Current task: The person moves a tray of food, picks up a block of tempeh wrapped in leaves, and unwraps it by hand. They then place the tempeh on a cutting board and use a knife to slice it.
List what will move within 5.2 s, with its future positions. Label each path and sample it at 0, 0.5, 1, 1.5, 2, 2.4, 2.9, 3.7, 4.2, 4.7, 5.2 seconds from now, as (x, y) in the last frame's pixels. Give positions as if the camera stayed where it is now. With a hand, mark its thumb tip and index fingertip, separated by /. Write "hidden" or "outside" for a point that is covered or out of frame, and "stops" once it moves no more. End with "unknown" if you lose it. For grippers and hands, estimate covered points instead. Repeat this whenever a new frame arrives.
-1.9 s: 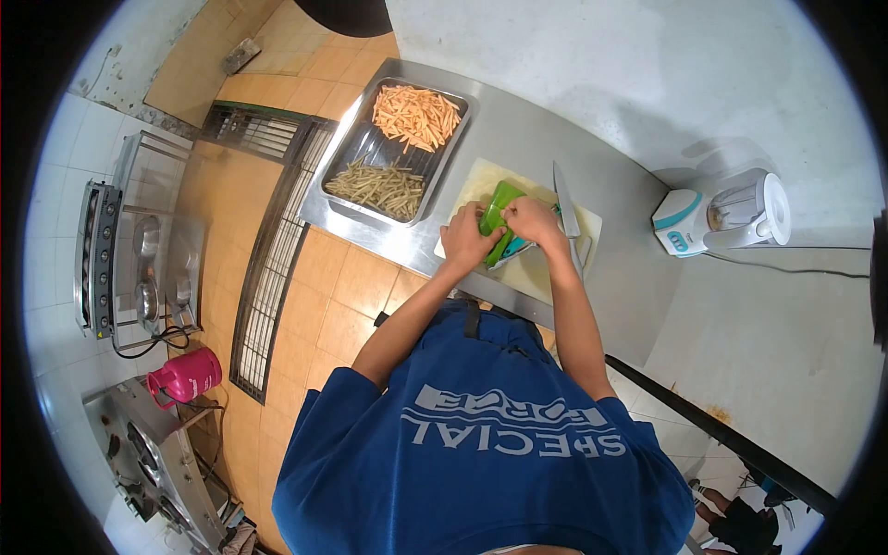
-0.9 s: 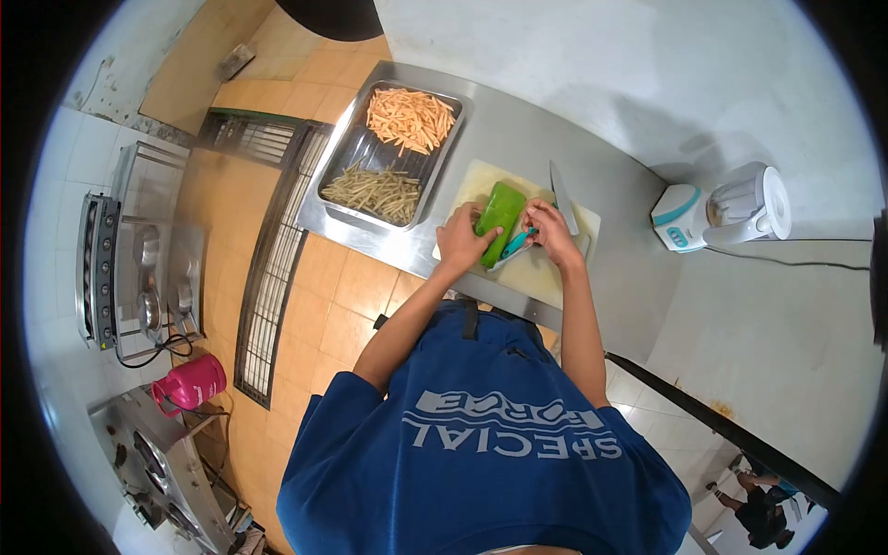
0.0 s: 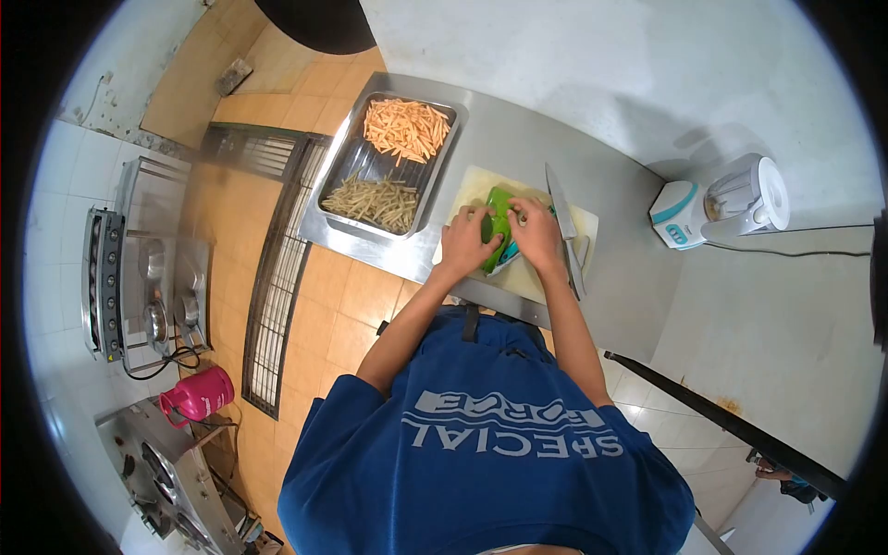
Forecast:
wide green banana leaf: (494, 243) (489, 250) (487, 251) (490, 256) (491, 257) (491, 258) (492, 257) (484, 264) (447, 241) stops
left hand: (499, 234)/(489, 208) (499, 235)/(491, 195) (504, 228)/(487, 184) (503, 234)/(486, 191) (500, 237)/(492, 195) (499, 236)/(494, 197) (500, 237)/(494, 196) (507, 237)/(488, 189) (495, 238)/(491, 213) (505, 228)/(490, 195) (504, 232)/(490, 196)
right hand: (511, 209)/(513, 200) (507, 204)/(509, 203) (503, 202)/(508, 202) (502, 205)/(503, 206) (503, 202)/(505, 201) (503, 201)/(508, 201) (505, 202)/(508, 200) (504, 199)/(508, 202) (508, 215)/(512, 206) (504, 204)/(505, 203) (521, 169)/(519, 169)

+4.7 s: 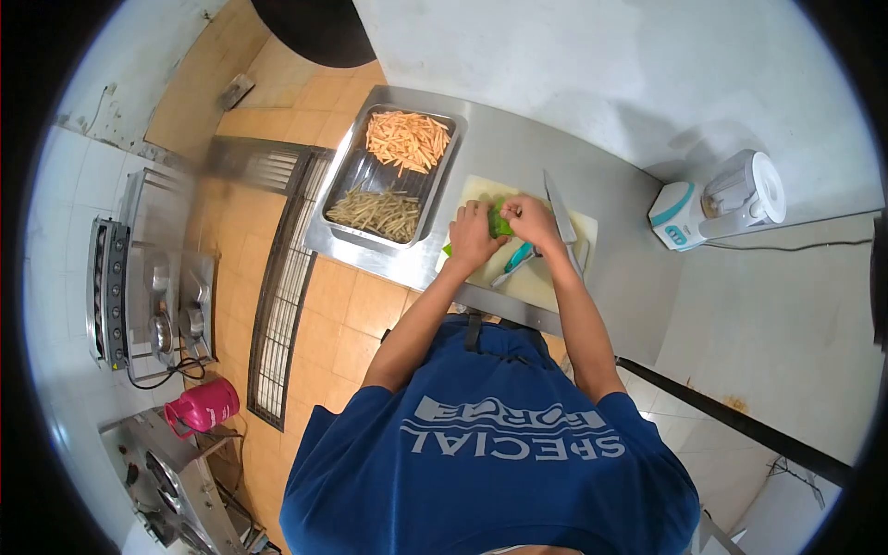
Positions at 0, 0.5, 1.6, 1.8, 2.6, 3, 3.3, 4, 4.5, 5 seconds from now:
white tempeh block: (491, 228) (493, 224) (497, 229) (495, 231) (494, 217) (501, 208) (490, 238) (493, 245) (500, 222) (480, 225)
wide green banana leaf: (450, 250) (449, 250) (486, 231) (483, 234) (488, 208) (464, 217) (457, 199) (492, 134) (496, 154) (496, 154)
long green banana leaf strip: (499, 218) (505, 218) (513, 223) (512, 227) (518, 225) (526, 228) (522, 251) (515, 253) (514, 239) (493, 245)
left hand: (506, 235)/(490, 202) (505, 238)/(490, 204) (475, 254)/(482, 210) (473, 252)/(477, 208) (474, 243)/(480, 232) (442, 235)/(448, 223) (444, 205)/(448, 190) (473, 126)/(484, 115) (468, 206)/(461, 205) (478, 216)/(474, 207)
right hand: (504, 211)/(505, 210) (520, 176)/(518, 176) (519, 243)/(524, 183) (517, 249)/(513, 193) (513, 238)/(524, 203) (511, 240)/(529, 207) (510, 271)/(508, 230) (508, 270)/(519, 233) (494, 251)/(525, 222) (491, 241)/(501, 221)

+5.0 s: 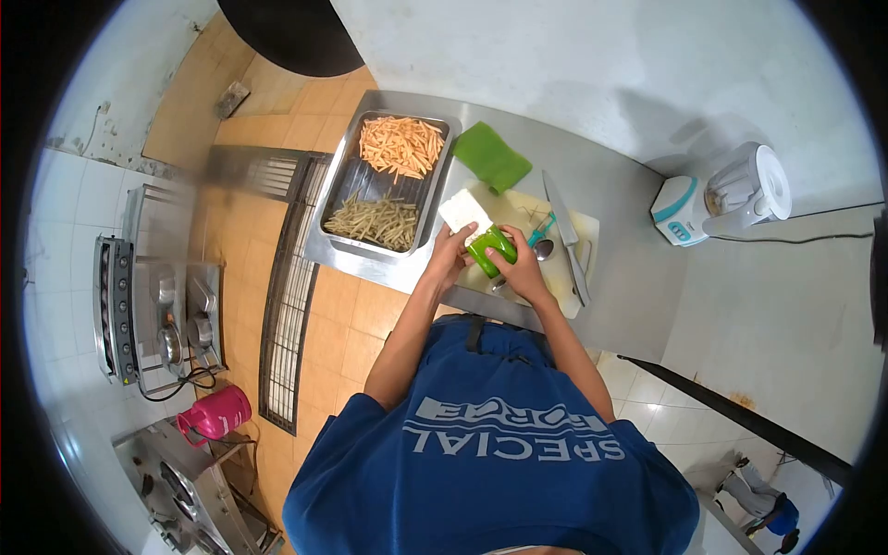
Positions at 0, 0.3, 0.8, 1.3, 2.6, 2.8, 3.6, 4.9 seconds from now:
white tempeh block: (477, 232) (474, 227) (472, 213) (468, 215) (455, 217) (458, 220) (472, 232) (478, 233)
long green banana leaf strip: (491, 251) (495, 242) (497, 223) (495, 223) (532, 239) (525, 241) (525, 223) (510, 236)
left hand: (475, 222)/(471, 212) (482, 223)/(466, 210) (472, 210)/(462, 199) (456, 205)/(461, 200) (456, 217)/(447, 203) (461, 218)/(451, 204) (472, 227)/(464, 212) (478, 233)/(454, 235)
right hand: (488, 247)/(499, 226) (495, 246)/(506, 227) (489, 269)/(490, 261) (517, 247)/(515, 234) (566, 229)/(560, 213) (563, 228)/(556, 214) (551, 211)/(542, 194) (519, 252)/(502, 227)

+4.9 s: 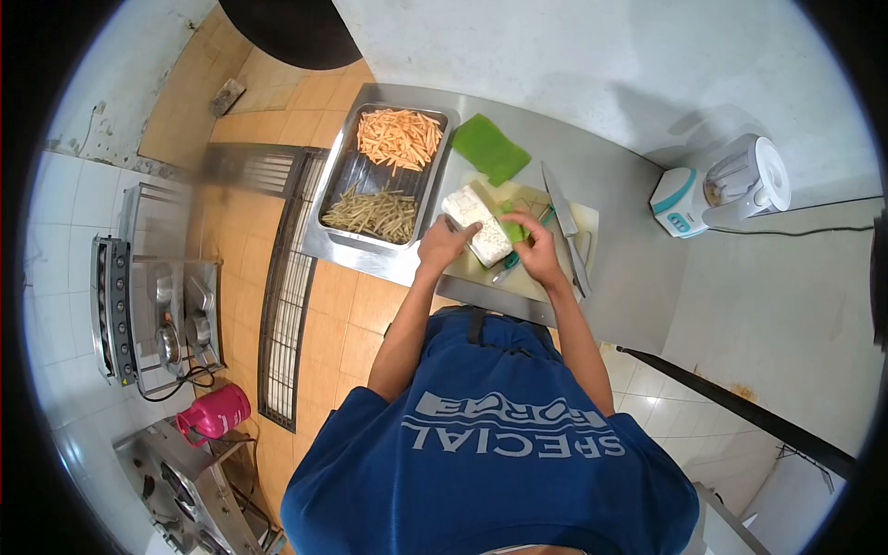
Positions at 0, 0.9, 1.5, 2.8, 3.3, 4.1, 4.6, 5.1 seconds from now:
white tempeh block: (477, 225) (473, 224) (472, 218) (488, 214) (490, 213) (460, 196) (478, 205) (488, 214)
long green banana leaf strip: (511, 226) (480, 245) (482, 237) (495, 225) (539, 231) (509, 232) (516, 230) (522, 230)
left hand: (478, 224)/(454, 226) (465, 250)/(449, 233) (470, 250)/(465, 243) (497, 226)/(498, 217) (510, 226)/(471, 181) (468, 195)/(440, 167) (492, 209)/(455, 173) (503, 226)/(468, 185)
right hand: (519, 242)/(502, 218) (479, 246)/(498, 215) (476, 240)/(484, 215) (501, 251)/(506, 210) (558, 226)/(541, 212) (538, 225)/(531, 215) (527, 226)/(513, 219) (528, 231)/(519, 220)

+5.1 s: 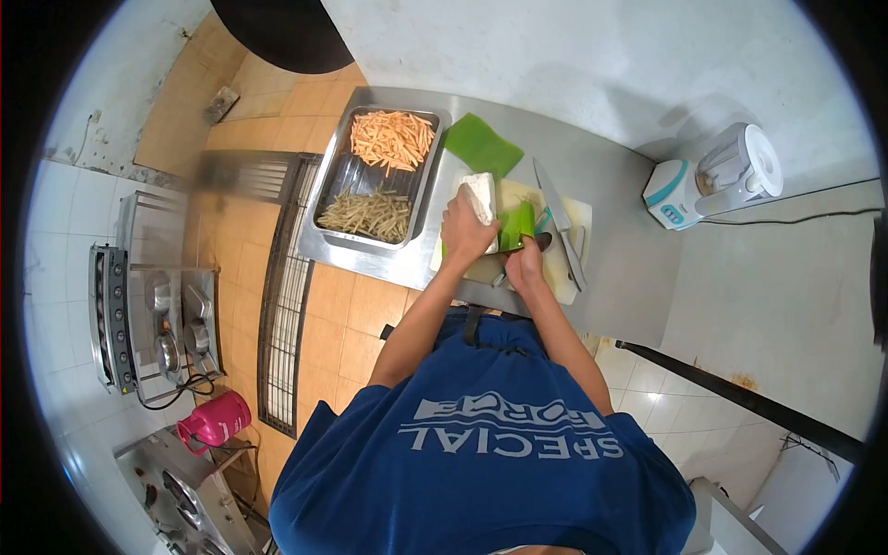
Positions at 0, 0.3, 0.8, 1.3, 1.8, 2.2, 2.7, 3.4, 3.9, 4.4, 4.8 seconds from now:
long green banana leaf strip: (516, 226) (516, 226) (521, 225) (515, 225) (518, 225) (486, 231) (478, 223) (479, 233) stops
left hand: (497, 222)/(461, 182) (499, 223)/(465, 183) (494, 211)/(466, 185) (459, 243)/(439, 234) (469, 229)/(462, 233) (473, 227)/(473, 232) (466, 221)/(473, 230) (470, 232)/(473, 235) (471, 231)/(472, 225) (465, 224)/(451, 217) (473, 234)/(463, 226)
right hand: (522, 227)/(513, 216) (519, 227)/(512, 216) (536, 219)/(524, 214) (536, 217)/(524, 210) (539, 220)/(523, 213) (504, 223)/(498, 216) (470, 246)/(467, 239) (500, 246)/(498, 234) (493, 249)/(497, 230) (493, 233)/(499, 215) (490, 225)/(502, 211)

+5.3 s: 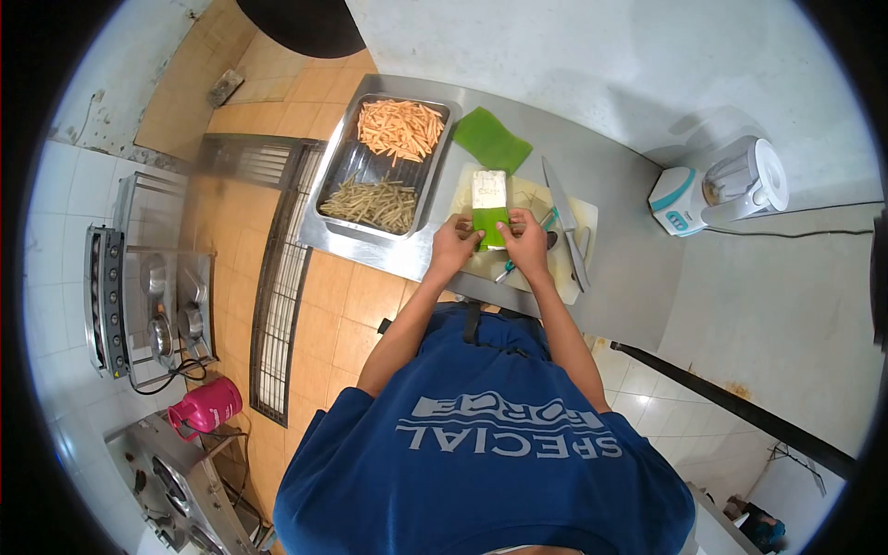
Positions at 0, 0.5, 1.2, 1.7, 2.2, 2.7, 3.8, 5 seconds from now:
right hand: (500, 222)/(511, 210) (496, 228)/(510, 210) (496, 226)/(509, 209) (536, 190)/(536, 188) (528, 190)/(526, 190) (530, 188)/(528, 183) (521, 199)/(519, 199) (485, 227)/(494, 233)

